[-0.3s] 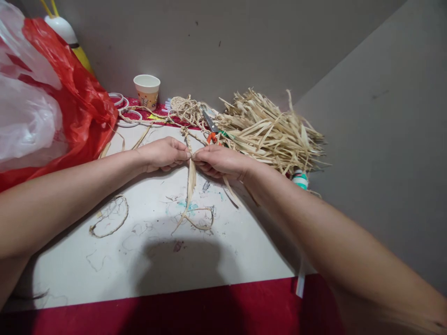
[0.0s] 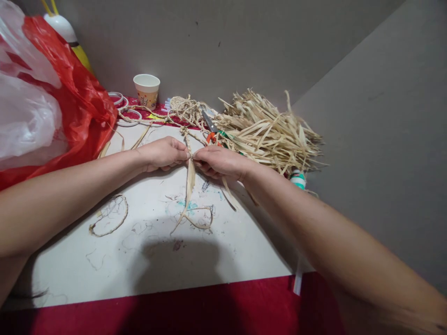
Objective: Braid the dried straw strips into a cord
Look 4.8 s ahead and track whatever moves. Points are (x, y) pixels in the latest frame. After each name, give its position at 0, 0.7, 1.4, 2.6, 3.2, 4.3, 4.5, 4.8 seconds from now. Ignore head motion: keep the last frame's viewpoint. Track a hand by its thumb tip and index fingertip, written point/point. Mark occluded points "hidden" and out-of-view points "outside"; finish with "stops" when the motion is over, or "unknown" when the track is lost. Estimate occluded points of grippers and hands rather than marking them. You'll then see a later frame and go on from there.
braided straw cord: (191, 156) (191, 157) (187, 158) (188, 154) (188, 156) (189, 158) (188, 139) (190, 155)
left hand: (193, 158)/(187, 163) (193, 158)/(188, 164) (190, 163)/(184, 163) (194, 156)/(186, 161) (193, 162)/(188, 164) (196, 192)/(204, 192) (201, 175)/(198, 182) (190, 157)/(191, 159)
right hand: (193, 163)/(204, 164) (197, 160)/(204, 169) (191, 164)/(193, 172) (187, 152)/(193, 162) (188, 157)/(198, 163) (187, 161)/(197, 165) (189, 161)/(197, 164) (190, 159)/(195, 161)

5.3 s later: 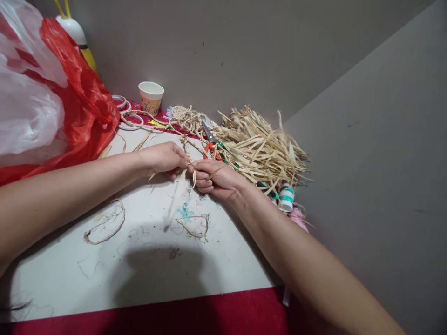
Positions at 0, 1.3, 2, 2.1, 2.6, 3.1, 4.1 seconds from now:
single dried straw strip: hidden hidden hidden hidden hidden (254, 190) (331, 137)
right hand: (190, 168)/(194, 171) (192, 170)/(195, 175) (187, 173)/(183, 186) (188, 173)/(185, 183) (232, 182)/(235, 197) (242, 174)/(241, 179) (324, 134)/(326, 140)

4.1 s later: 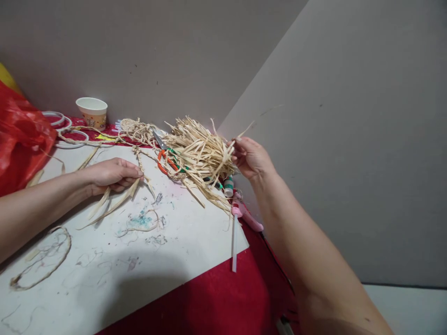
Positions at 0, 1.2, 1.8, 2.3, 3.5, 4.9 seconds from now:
single dried straw strip: (236, 141) (199, 172) (174, 200) (171, 209) (155, 209) (148, 207)
right hand: (232, 140)/(235, 143) (192, 160)/(192, 163) (150, 175)/(154, 180) (151, 183)/(151, 182) (154, 178)/(154, 178) (161, 178)/(155, 179)

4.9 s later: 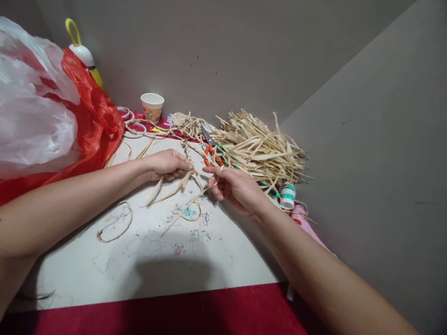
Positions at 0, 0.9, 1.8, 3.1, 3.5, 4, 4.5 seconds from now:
single dried straw strip: (196, 197) (202, 188) (213, 211) (232, 207) (224, 209) (213, 210) (212, 205)
left hand: (195, 169)/(190, 173) (195, 170)/(189, 172) (197, 169)/(188, 172) (195, 171)/(191, 177) (194, 171)/(187, 176) (189, 171)/(187, 178) (189, 178)/(187, 179)
right hand: (214, 171)/(205, 171) (202, 175)/(202, 178) (199, 181)/(202, 183) (191, 175)/(194, 184) (190, 170)/(198, 179) (192, 173)/(197, 180) (194, 172)/(204, 177)

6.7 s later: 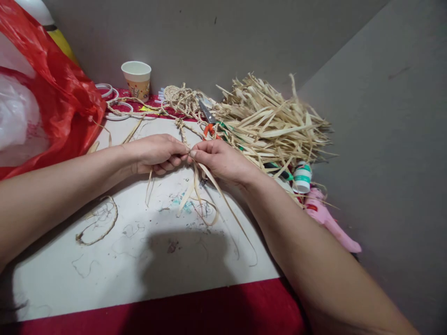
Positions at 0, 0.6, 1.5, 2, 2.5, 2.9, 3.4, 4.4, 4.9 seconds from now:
left hand: (191, 153)/(190, 168) (192, 152)/(185, 167) (188, 159)/(181, 167) (190, 158)/(177, 159) (194, 153)/(184, 158) (189, 163)/(182, 168) (188, 165)/(180, 171) (190, 153)/(193, 158) (188, 157)/(189, 166)
right hand: (190, 156)/(189, 163) (191, 160)/(191, 167) (191, 161)/(190, 169) (183, 172)/(187, 181) (185, 147)/(188, 161) (185, 156)/(197, 163) (188, 158)/(198, 164) (190, 154)/(193, 159) (189, 155)/(191, 162)

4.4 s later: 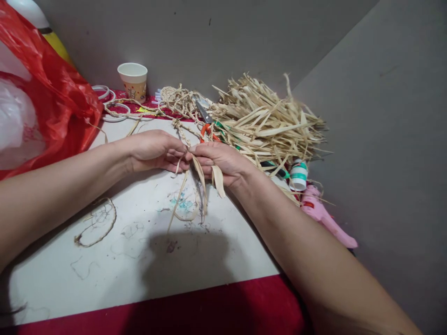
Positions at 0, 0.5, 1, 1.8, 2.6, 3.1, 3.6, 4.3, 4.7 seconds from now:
left hand: (187, 154)/(190, 158) (185, 157)/(186, 166) (189, 157)/(185, 165) (185, 160)/(179, 168) (191, 150)/(187, 157) (192, 159)/(185, 162) (184, 161)/(174, 169) (184, 191)/(184, 187) (181, 147)/(183, 151)
right hand: (187, 154)/(190, 159) (186, 155)/(188, 163) (184, 157)/(186, 167) (188, 164)/(189, 175) (202, 134)/(206, 155) (186, 153)/(192, 166) (189, 162)/(199, 167) (186, 162)/(196, 172) (190, 156)/(190, 164)

